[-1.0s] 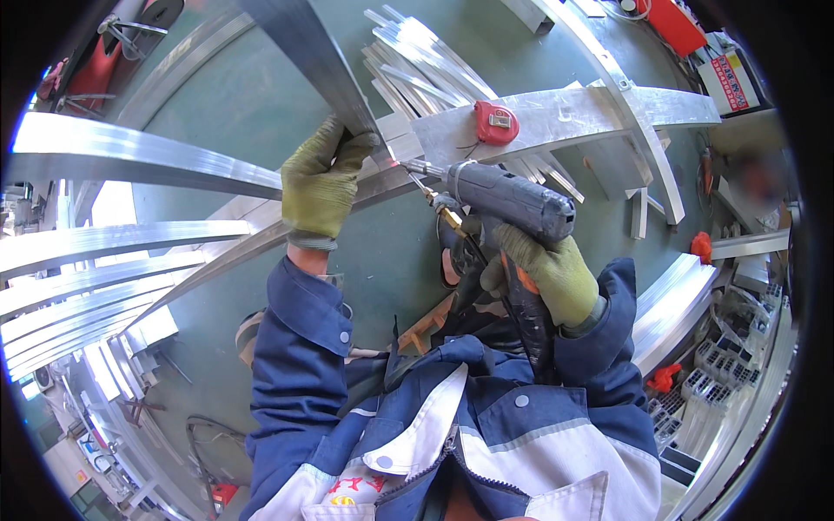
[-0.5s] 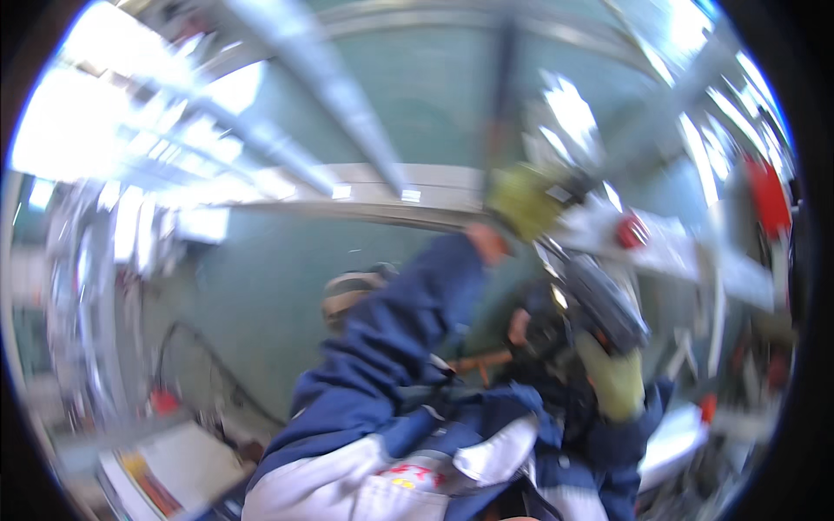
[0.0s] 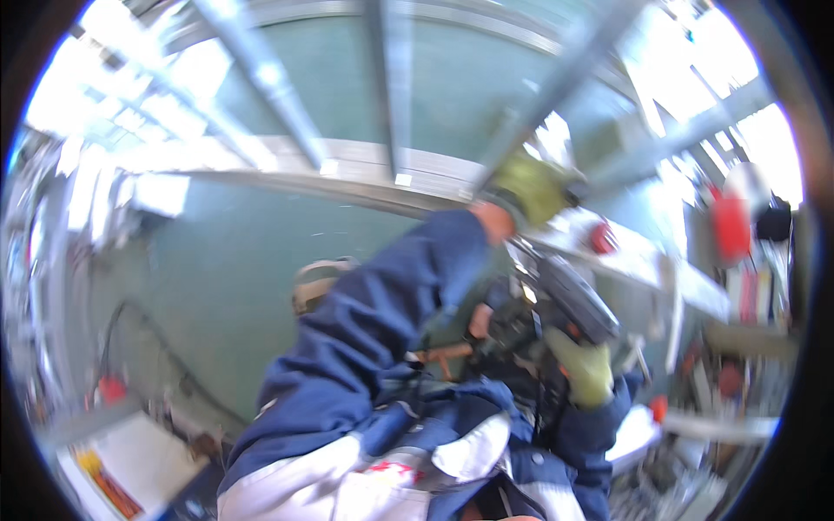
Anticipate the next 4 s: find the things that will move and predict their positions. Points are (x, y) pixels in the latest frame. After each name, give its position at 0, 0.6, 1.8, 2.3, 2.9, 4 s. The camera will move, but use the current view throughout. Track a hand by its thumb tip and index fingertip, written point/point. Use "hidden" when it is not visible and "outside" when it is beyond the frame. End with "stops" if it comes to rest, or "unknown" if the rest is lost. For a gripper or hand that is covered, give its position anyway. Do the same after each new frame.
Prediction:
gray tape-wrapped laser welding gun: (571, 296) (505, 278) (502, 263) (500, 261) (503, 270) (624, 350)
left hand: (572, 200)/(575, 184) (566, 200)/(567, 180) (571, 198)/(569, 180) (572, 201)/(568, 179) (578, 203)/(570, 181) (557, 191)/(562, 178)
right hand: (551, 335)/(557, 295) (502, 322)/(543, 264) (504, 308)/(539, 261) (498, 306)/(543, 255) (500, 313)/(544, 262) (615, 358)/(610, 352)

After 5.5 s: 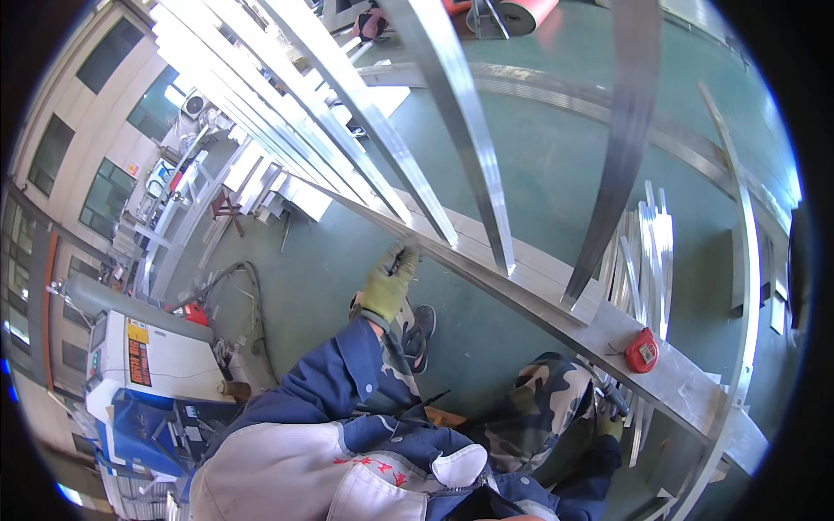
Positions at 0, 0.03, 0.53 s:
left hand: (418, 253)/(420, 242) (411, 252)/(412, 240) (457, 296)/(454, 288)
right hand: (609, 406)/(617, 409) (609, 409)/(618, 410) (600, 387)/(612, 360)

